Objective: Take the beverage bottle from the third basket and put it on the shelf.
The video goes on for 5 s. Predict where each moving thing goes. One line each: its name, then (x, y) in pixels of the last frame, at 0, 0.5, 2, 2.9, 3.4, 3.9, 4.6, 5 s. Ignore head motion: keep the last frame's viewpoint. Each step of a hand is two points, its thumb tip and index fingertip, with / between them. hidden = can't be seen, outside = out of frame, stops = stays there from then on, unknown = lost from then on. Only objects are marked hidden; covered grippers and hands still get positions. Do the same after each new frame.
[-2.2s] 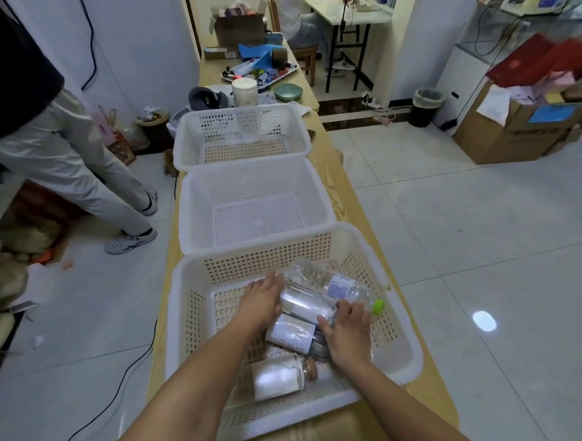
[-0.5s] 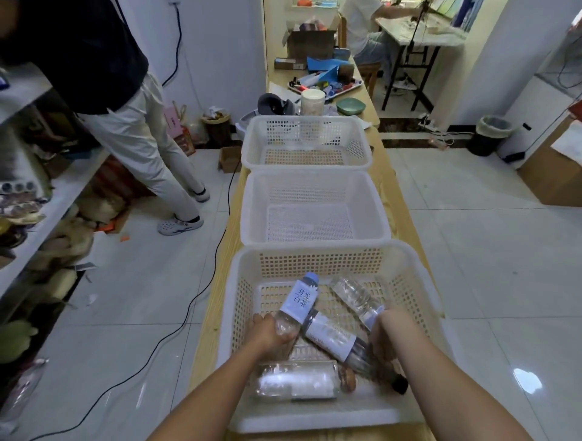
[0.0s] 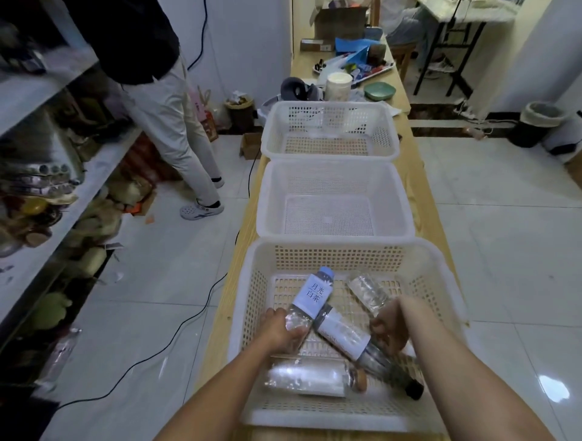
blue-capped white tea bottle: (308, 303) (304, 310) outside hidden hidden hidden hidden hidden
left hand: (304, 326)/(286, 315) (312, 320)/(297, 311) outside unknown

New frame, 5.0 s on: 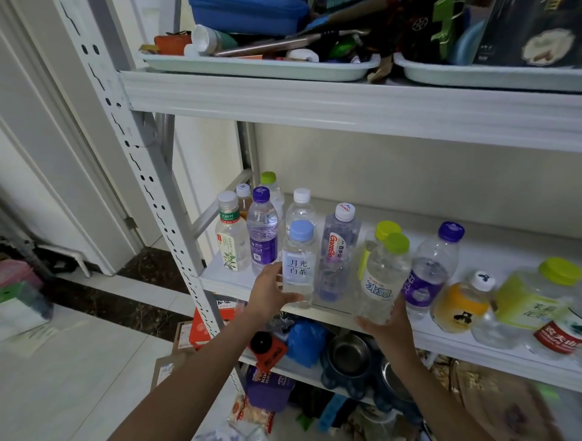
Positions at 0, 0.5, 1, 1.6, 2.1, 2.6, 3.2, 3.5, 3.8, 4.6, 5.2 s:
clear water bottle with green cap: (383, 280) (382, 276) (379, 269) (384, 267) (382, 265) (381, 261) (379, 261) (382, 259) hidden hidden hidden
left hand: (304, 297)/(292, 267) (302, 296)/(289, 267) (302, 296)/(290, 266) (302, 295)/(292, 267) (301, 293)/(288, 266) (298, 284)/(288, 260) (292, 288)/(275, 266) (268, 333)/(242, 291) (123, 438)/(72, 411) unknown
right hand: (352, 318)/(383, 281) (352, 315)/(384, 281) (354, 308)/(377, 281) (356, 305)/(382, 281) (356, 302)/(383, 276) (357, 297)/(382, 273) (357, 301)/(383, 282) (329, 362)/(348, 324) (202, 422)/(203, 353) unknown

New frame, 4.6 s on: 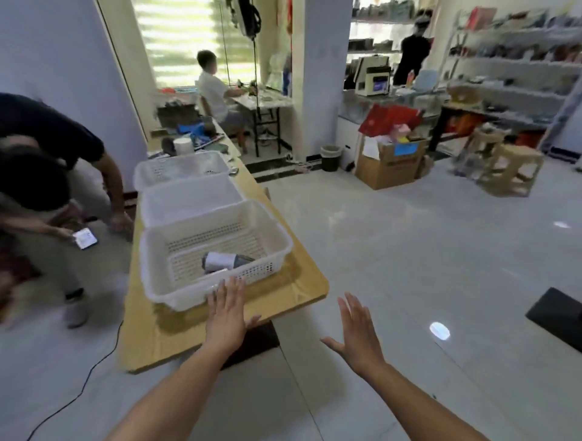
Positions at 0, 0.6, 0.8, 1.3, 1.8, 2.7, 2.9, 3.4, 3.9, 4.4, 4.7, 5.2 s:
brown-capped tea bottle with orange label: hidden (210, 277) (210, 277) (210, 277) (210, 277) (208, 276) (208, 273) (206, 264) (204, 266) (195, 264) (200, 244) (280, 241)
dark bottle with black cap and white label: (226, 262) (226, 262) (226, 262) (226, 262) (225, 254) (237, 241) (244, 229) (249, 248) (248, 246) (241, 240) (242, 233) (315, 239)
left hand: (260, 309)/(239, 275) (192, 275)/(170, 263) (192, 267)/(169, 253) (205, 287)/(180, 264) (204, 280)/(188, 259) (205, 289)/(193, 278) (204, 280)/(193, 276) (206, 278)/(197, 266) (198, 284)/(192, 270) (203, 280)/(194, 272) (211, 256)/(208, 251) (284, 259)/(285, 254)
right hand: (321, 331)/(342, 293) (255, 269)/(268, 240) (246, 253)/(256, 227) (246, 271)/(236, 240) (247, 247)/(249, 238) (231, 241)/(243, 244) (238, 231)/(254, 225) (244, 252)/(259, 249) (244, 264)/(255, 261) (232, 255)/(241, 252) (230, 250)/(241, 245) (294, 268)/(314, 255)

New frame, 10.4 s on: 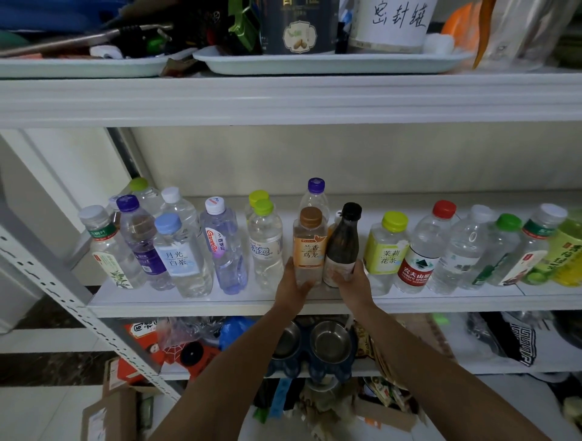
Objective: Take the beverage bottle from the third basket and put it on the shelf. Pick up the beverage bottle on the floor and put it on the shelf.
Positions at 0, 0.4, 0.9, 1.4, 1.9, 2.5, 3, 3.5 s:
left hand: (316, 280)/(299, 256) (305, 322)/(285, 287) outside unknown
right hand: (329, 271)/(343, 259) (321, 331)/(343, 307) outside/(154, 397) outside outside outside outside outside/(329, 433)

